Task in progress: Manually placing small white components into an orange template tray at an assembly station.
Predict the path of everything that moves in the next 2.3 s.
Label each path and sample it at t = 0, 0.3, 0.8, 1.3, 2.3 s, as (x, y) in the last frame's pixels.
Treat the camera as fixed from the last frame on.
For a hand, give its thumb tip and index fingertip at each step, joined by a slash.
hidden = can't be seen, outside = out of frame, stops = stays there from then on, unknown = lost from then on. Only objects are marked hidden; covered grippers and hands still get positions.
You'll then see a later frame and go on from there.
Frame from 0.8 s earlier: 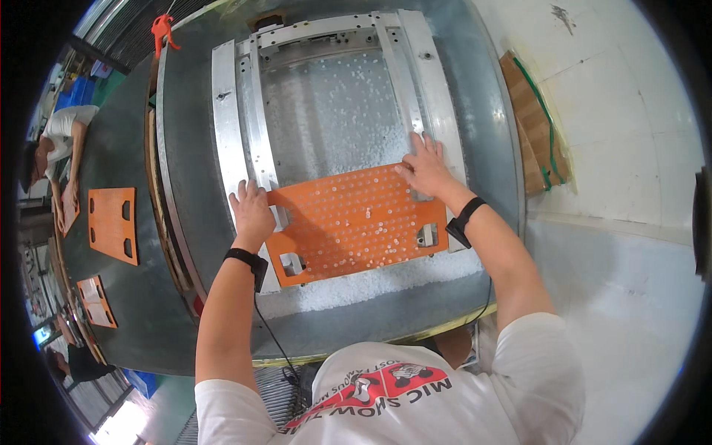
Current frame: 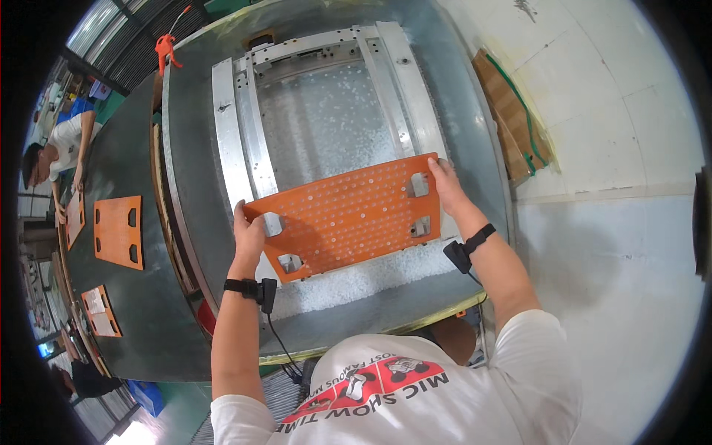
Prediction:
left hand: (259, 215)/(247, 199) (260, 221)/(248, 202) (259, 229)/(243, 207) (261, 236)/(252, 222) (277, 254)/(263, 234)
right hand: (430, 160)/(427, 165) (427, 175)/(427, 178) (435, 179)/(428, 184) (440, 181)/(433, 187) (432, 190)/(428, 185)

